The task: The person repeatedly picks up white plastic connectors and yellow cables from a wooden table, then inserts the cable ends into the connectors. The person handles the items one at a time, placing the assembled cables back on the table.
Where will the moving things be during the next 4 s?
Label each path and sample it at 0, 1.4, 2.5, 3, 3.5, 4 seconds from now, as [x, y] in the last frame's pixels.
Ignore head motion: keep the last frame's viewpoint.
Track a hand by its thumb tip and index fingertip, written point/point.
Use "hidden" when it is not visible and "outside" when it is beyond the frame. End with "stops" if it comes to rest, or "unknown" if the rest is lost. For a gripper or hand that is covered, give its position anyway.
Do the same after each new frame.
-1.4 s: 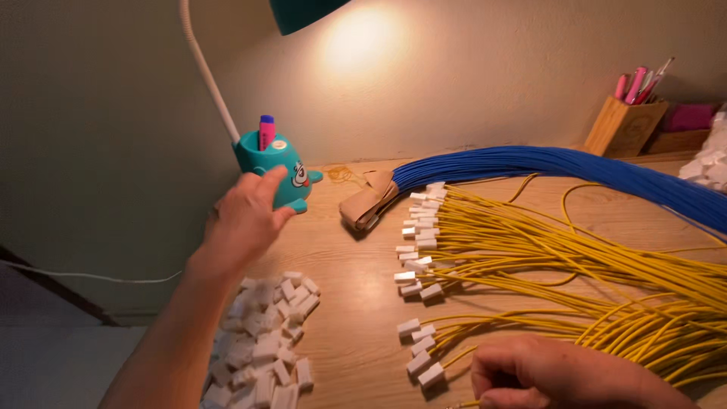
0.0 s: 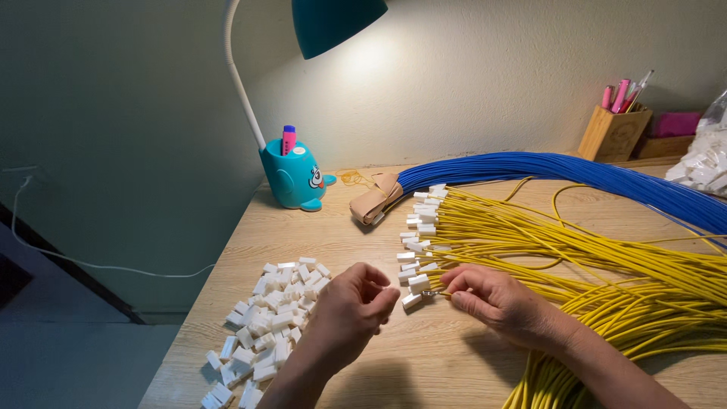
left hand: [397, 290]/[390, 295] [408, 287]/[409, 286] [411, 288]/[410, 288] [412, 290]/[410, 287] [419, 294]/[414, 289] [420, 294]/[415, 294]

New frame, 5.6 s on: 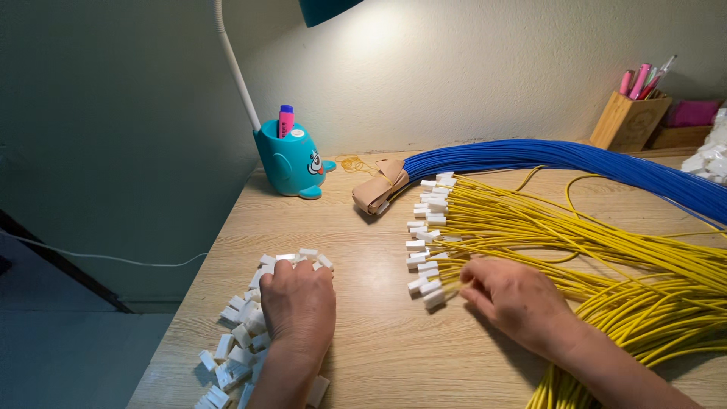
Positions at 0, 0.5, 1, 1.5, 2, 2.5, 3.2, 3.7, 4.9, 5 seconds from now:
white plastic connector: [434, 299] [446, 240] [436, 270] stops
yellow cable: [457, 289] [469, 225] [462, 258] stops
yellow cable: hidden [492, 368] [479, 386] [450, 268] [458, 270] [460, 286] [463, 283] [461, 287] [457, 293] [457, 293]
left hand: [316, 282]/[322, 289] [327, 278]/[327, 284] [335, 272]/[329, 269] [338, 268]/[332, 276] [428, 297]/[426, 281] [422, 297]/[421, 274] [412, 276]/[415, 271] [409, 276]/[412, 271] [416, 279]/[422, 284] [415, 279]/[422, 283]
right hand: [462, 295]/[468, 294] [479, 223]/[474, 220] [488, 380]/[484, 372] [456, 272]/[446, 272] [468, 273]/[462, 269] [477, 289]/[470, 283] [480, 289]/[474, 281] [475, 292]/[471, 285] [466, 294]/[467, 292] [466, 295]/[467, 292]

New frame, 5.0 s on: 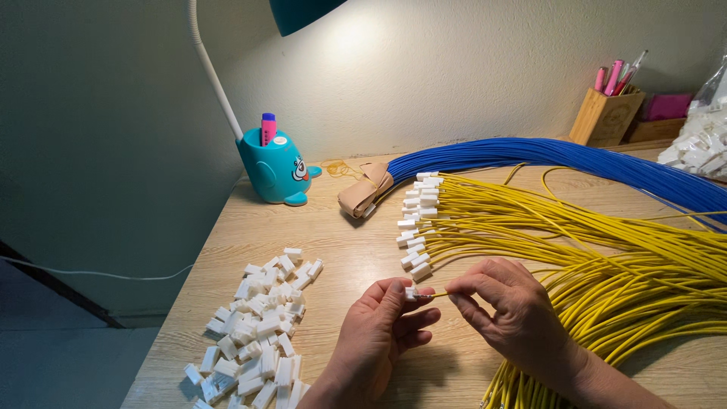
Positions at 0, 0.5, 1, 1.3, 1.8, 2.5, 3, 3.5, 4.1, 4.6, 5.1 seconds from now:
white plastic connector: [411, 293] [419, 298] [420, 299] [423, 299] [424, 300] [427, 305] [421, 296] [412, 309] hidden hidden hidden
yellow cable: [442, 293] [438, 299] [437, 303] [437, 300] [437, 305] [437, 308] [441, 295] [457, 295] hidden hidden hidden
left hand: [400, 281]/[408, 285] [410, 287]/[412, 283] [413, 289]/[411, 286] [418, 291]/[415, 289] [419, 290]/[416, 288] [421, 296]/[420, 298] [408, 286]/[397, 260] [309, 267]/[313, 271] [431, 310]/[432, 307] [423, 304]/[427, 302] [423, 308]/[430, 300]
right hand: [449, 295]/[450, 292] [445, 299]/[447, 297] [439, 304]/[445, 306] [440, 300]/[441, 296] [437, 305]/[446, 306] [437, 310]/[444, 311] [437, 299]/[440, 291] [480, 370]/[469, 360] [458, 309]/[454, 316] [464, 299]/[461, 297] [459, 299]/[458, 301]

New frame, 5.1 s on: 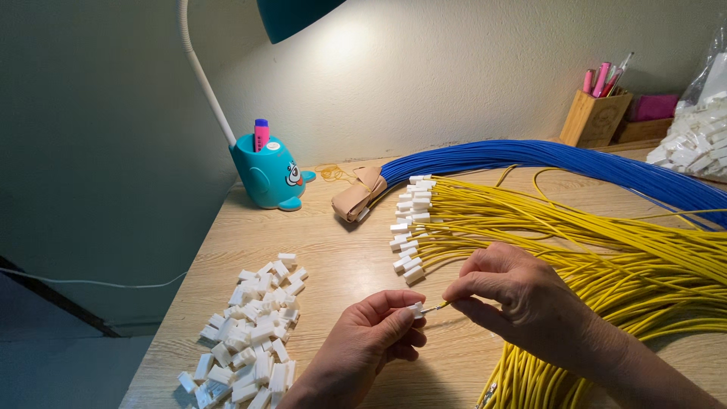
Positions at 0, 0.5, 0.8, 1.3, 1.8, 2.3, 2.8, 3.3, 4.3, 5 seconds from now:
left hand: [414, 311]/[422, 302] [413, 307]/[416, 302] [415, 308]/[417, 303] [414, 307]/[416, 298] [414, 308]/[416, 298] [420, 313]/[422, 305] [405, 304]/[412, 300] [406, 303]/[415, 300] [415, 311]/[419, 304] [405, 306]/[403, 288]
right hand: [448, 301]/[447, 303] [444, 300]/[449, 305] [437, 306]/[443, 307] [436, 303]/[439, 303] [433, 308]/[438, 307] [436, 309]/[444, 313] [442, 302]/[449, 304] [444, 299]/[450, 300] [432, 308]/[440, 312] [435, 305]/[434, 301]

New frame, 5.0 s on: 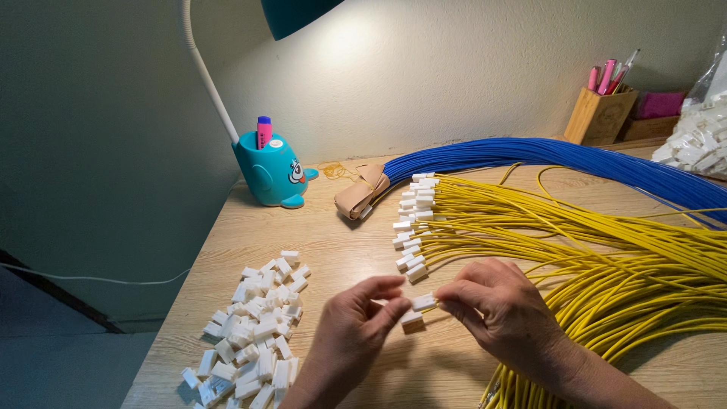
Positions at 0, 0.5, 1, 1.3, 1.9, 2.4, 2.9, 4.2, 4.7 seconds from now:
white plastic connector: [424, 302] [415, 274] stops
yellow cable: [442, 299] [440, 263] [440, 263] [440, 263] hidden hidden hidden hidden hidden
white plastic connector: hidden hidden hidden hidden [415, 300] [417, 300] [419, 303] [433, 309] [433, 313]
yellow cable: hidden hidden hidden hidden [454, 300] [447, 294] [444, 297] [443, 312] [443, 317]
left hand: [409, 304]/[407, 286] [307, 284]/[303, 285] [304, 287]/[313, 297] [364, 279]/[368, 265] [407, 294]/[412, 283] [408, 292]/[415, 303] [411, 293]/[413, 302] [423, 304]/[423, 309] [427, 307]/[422, 309]
right hand: [439, 303]/[438, 299] [452, 310]/[449, 300] [468, 363]/[463, 352] [483, 402]/[483, 394] [456, 304]/[451, 304] [452, 298]/[447, 296] [448, 304]/[456, 305] [442, 316]/[449, 315] [444, 321]/[449, 321]

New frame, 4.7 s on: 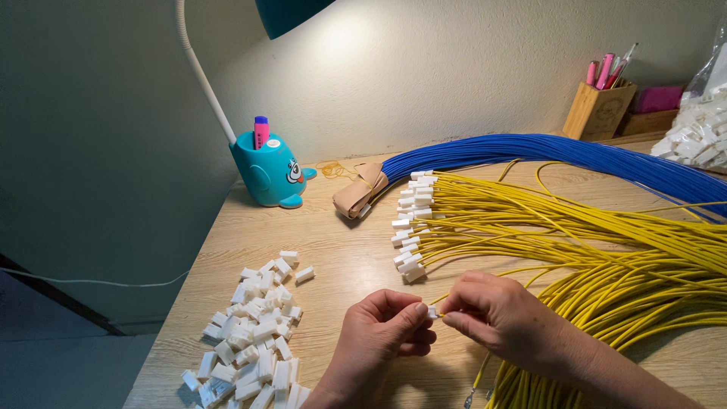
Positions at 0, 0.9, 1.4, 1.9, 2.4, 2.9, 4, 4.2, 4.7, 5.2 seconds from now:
white plastic connector: [431, 311] [436, 309] [421, 304] [398, 273] stops
yellow cable: [442, 315] [446, 308] [447, 305] [427, 268] stops
white plastic connector: hidden hidden hidden hidden hidden [416, 300] [426, 309] stops
yellow cable: [479, 373] [479, 373] [479, 373] [441, 312] [440, 286] [448, 290] [441, 311] [441, 310] [440, 310] [442, 316]
left hand: [425, 305]/[421, 307] [430, 309]/[425, 306] [413, 300]/[414, 294] [309, 279]/[306, 270] [331, 262]/[331, 266] [416, 297]/[422, 291] [423, 307]/[428, 300] stops
right hand: [443, 319]/[448, 319] [444, 318]/[450, 310] [467, 369]/[454, 353] [452, 314]/[457, 308] [449, 290]/[443, 282] [450, 294]/[449, 291] [442, 309]/[446, 309] [441, 309]/[450, 312] [441, 306]/[449, 311] [439, 316]/[444, 313]

